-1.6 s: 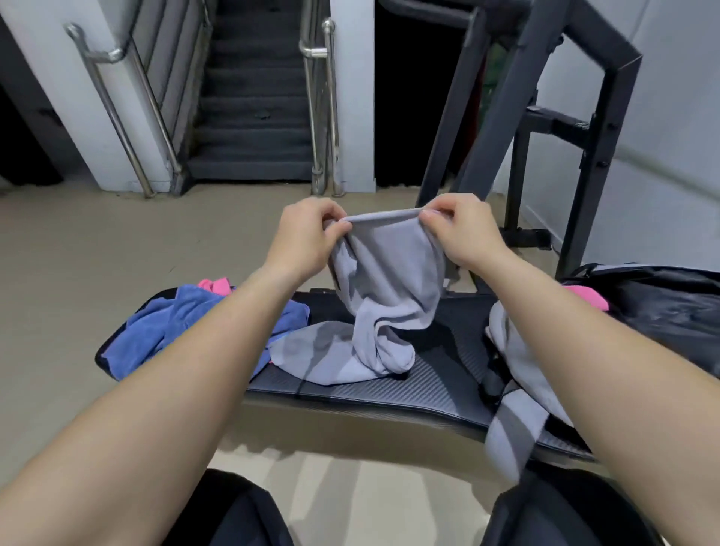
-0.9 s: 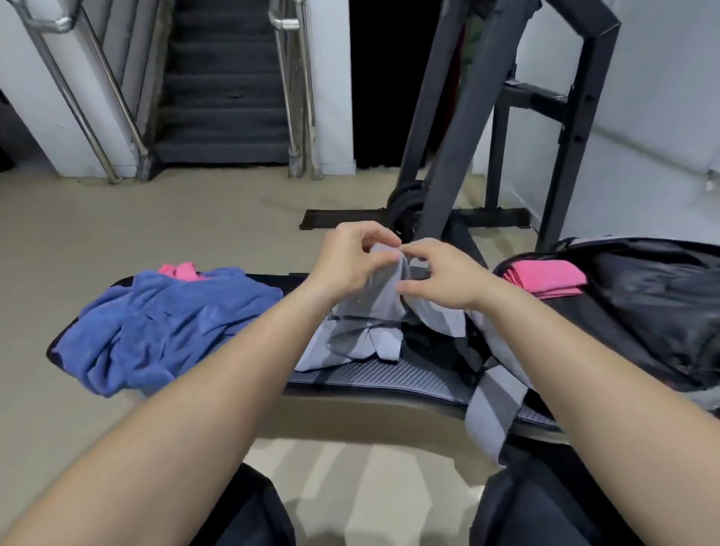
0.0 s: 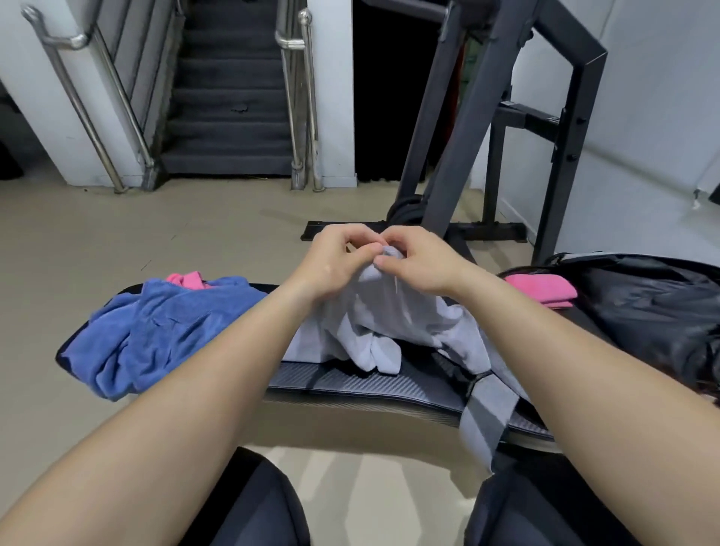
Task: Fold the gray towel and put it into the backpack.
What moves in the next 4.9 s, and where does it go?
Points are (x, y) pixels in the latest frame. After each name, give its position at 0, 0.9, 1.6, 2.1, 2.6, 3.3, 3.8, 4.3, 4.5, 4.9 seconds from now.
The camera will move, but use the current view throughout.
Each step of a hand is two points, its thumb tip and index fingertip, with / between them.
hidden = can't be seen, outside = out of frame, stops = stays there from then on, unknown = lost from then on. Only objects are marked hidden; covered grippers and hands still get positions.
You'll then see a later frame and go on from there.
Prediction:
gray towel: (382, 315) (373, 311) (363, 319) (370, 322) (379, 328) (377, 333) (378, 338) (379, 325) (391, 307) (385, 302)
left hand: (381, 246)/(386, 250) (326, 268)/(325, 258) (315, 291)/(311, 299) (350, 310)/(345, 309) (374, 333)/(368, 319) (374, 317)/(368, 316) (376, 315)/(369, 318) (353, 307)/(342, 313) (352, 320)/(327, 328) (350, 313)/(338, 326)
right hand: (376, 260)/(372, 260) (390, 256)/(389, 265) (402, 317)/(433, 307) (386, 322)/(399, 317) (372, 308)/(377, 327) (378, 320)/(383, 314) (372, 318)/(381, 318) (384, 285)/(392, 289) (391, 231)/(397, 235) (385, 214)/(388, 219)

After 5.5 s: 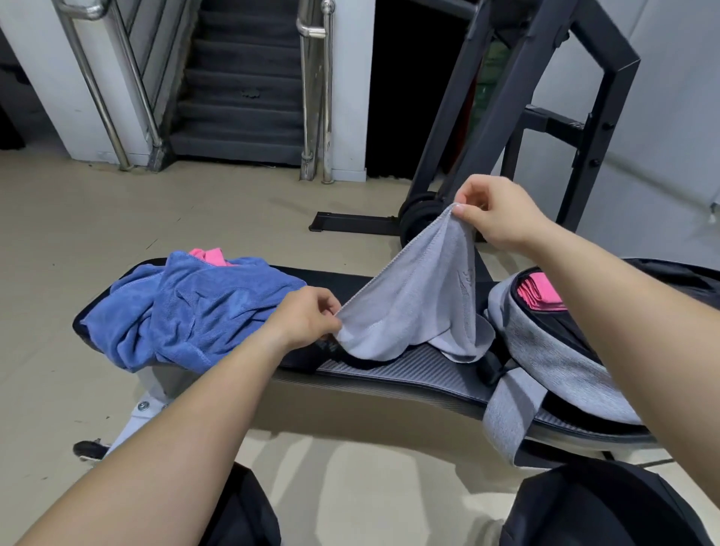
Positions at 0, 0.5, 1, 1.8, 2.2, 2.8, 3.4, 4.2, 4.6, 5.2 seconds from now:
gray towel: (422, 295) (423, 305) (428, 302) (419, 284) (395, 216) (396, 336) (391, 302) (390, 332) (390, 336) (383, 338)
left hand: (331, 328)/(336, 322) (336, 322)/(341, 310) (353, 322)/(352, 322) (300, 261)/(299, 261) (269, 125)/(274, 133) (296, 204)/(293, 208) (318, 224)/(320, 230) (305, 325)/(310, 333) (306, 351)/(309, 352) (341, 329)/(334, 335)
right hand: (453, 206)/(458, 211) (440, 237)/(445, 242) (456, 233)/(461, 236) (491, 218)/(493, 227) (535, 126)/(528, 137) (505, 219)/(508, 228) (472, 233)/(470, 244) (459, 341)/(467, 323) (472, 350)/(464, 333) (437, 322)/(435, 324)

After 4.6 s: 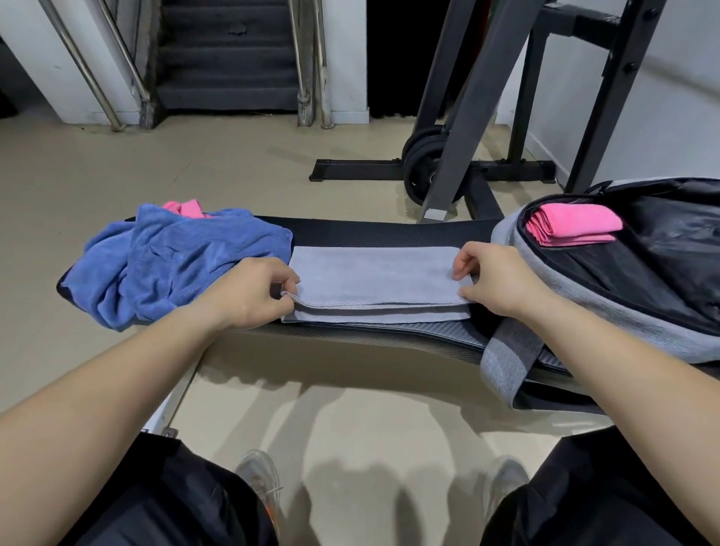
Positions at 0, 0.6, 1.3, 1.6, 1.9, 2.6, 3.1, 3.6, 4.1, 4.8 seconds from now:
gray towel: (377, 283) (371, 285) (375, 286) (364, 285) (360, 285) (357, 284) (356, 261) (400, 276) (384, 269) (395, 280)
left hand: (286, 302)/(288, 304) (323, 278)/(317, 285) (340, 273)/(331, 247) (306, 282)/(307, 274) (301, 292)/(298, 279) (298, 272)/(308, 263) (337, 225)/(351, 205) (398, 252)/(405, 234) (433, 278)/(438, 256) (386, 265)/(382, 239)
right hand: (470, 293)/(460, 275) (429, 265)/(429, 267) (411, 278)/(427, 247) (377, 280)/(377, 248) (373, 296)/(372, 261) (371, 304)/(367, 265) (336, 294)/(342, 257) (430, 285)/(432, 255) (432, 290)/(431, 265) (408, 273)/(405, 241)

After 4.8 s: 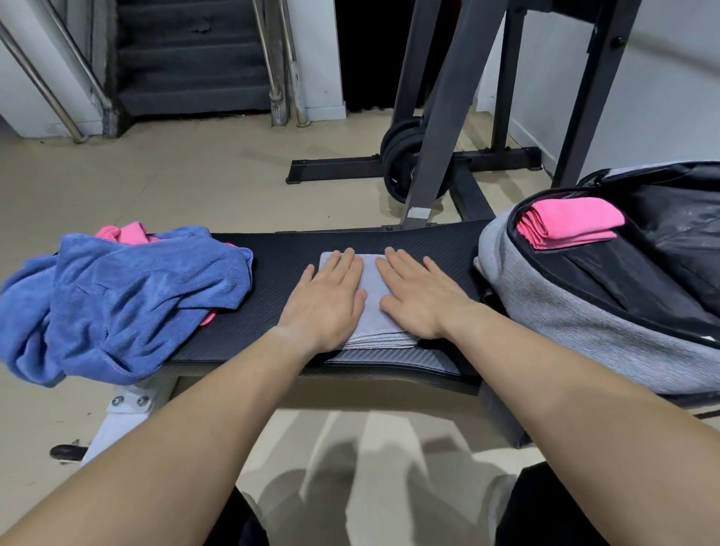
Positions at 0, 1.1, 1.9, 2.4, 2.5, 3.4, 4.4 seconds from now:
gray towel: (372, 302) (362, 335) (348, 299) (341, 292) (341, 295) (328, 308) (340, 312)
left hand: (360, 285)/(355, 254) (344, 293)/(337, 285) (313, 270)/(306, 261) (302, 275)/(301, 266) (302, 285)/(301, 275) (311, 290)/(300, 310) (325, 283)/(318, 268)
right hand: (386, 293)/(381, 254) (372, 283)/(354, 250) (378, 269)/(375, 256) (380, 269)/(376, 258) (382, 279)/(378, 268) (331, 298)/(371, 295) (346, 281)/(354, 263)

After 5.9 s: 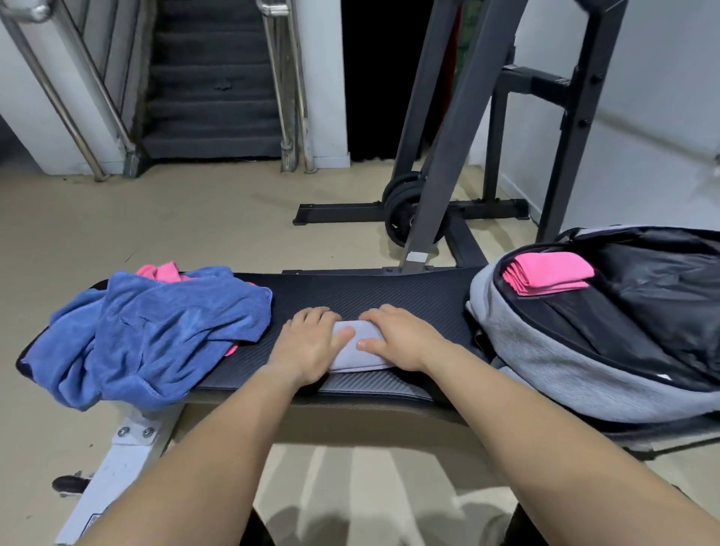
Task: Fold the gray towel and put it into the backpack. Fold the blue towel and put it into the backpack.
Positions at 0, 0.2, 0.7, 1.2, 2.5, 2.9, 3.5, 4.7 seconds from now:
gray towel: (356, 344) (382, 362) (665, 251) (632, 307) (584, 295) (588, 284) (594, 294) hidden
left hand: (350, 330)/(339, 321) (365, 358)/(342, 335) (543, 250)/(528, 219) (545, 299)/(544, 295) (535, 273)/(527, 268) (499, 259)/(521, 255) (553, 287)/(540, 277) (145, 343)/(148, 336)
right hand: (358, 340)/(361, 320) (382, 371)/(393, 339) (606, 253)/(617, 234) (599, 309)/(618, 308) (551, 289)/(552, 259) (528, 291)/(536, 257) (569, 284)/(566, 261) (195, 326)/(203, 314)

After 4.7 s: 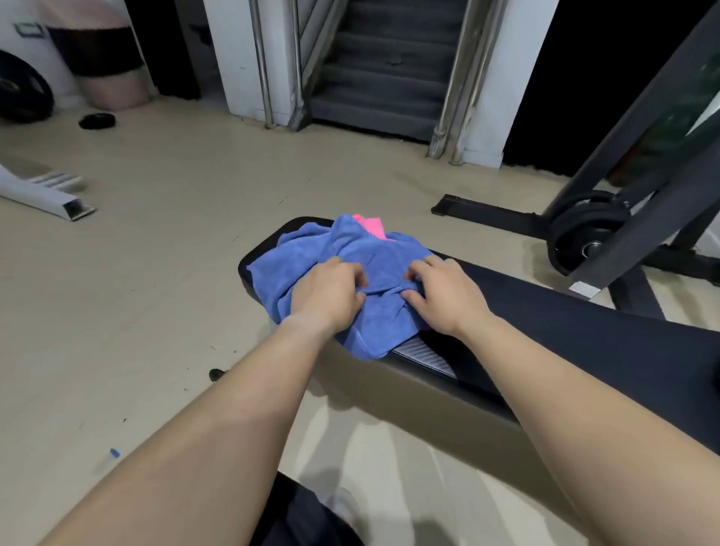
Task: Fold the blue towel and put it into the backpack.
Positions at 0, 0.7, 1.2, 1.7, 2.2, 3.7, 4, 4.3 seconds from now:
blue towel: (377, 281) (509, 268) (512, 337) (507, 321) (486, 313) (455, 305) (533, 320) (543, 325)
left hand: (361, 290)/(363, 284) (502, 279)/(499, 247) (588, 390)/(592, 381) (555, 368)/(550, 339) (521, 356)/(510, 340) (483, 247)/(470, 258) (615, 317)/(604, 286) (621, 299)/(606, 318)
right hand: (403, 290)/(408, 280) (695, 206)/(667, 199) (673, 355)/(668, 316) (630, 400)/(661, 397) (698, 401)/(706, 403) (595, 356)/(600, 365) (681, 314)/(713, 345) (695, 334)/outside

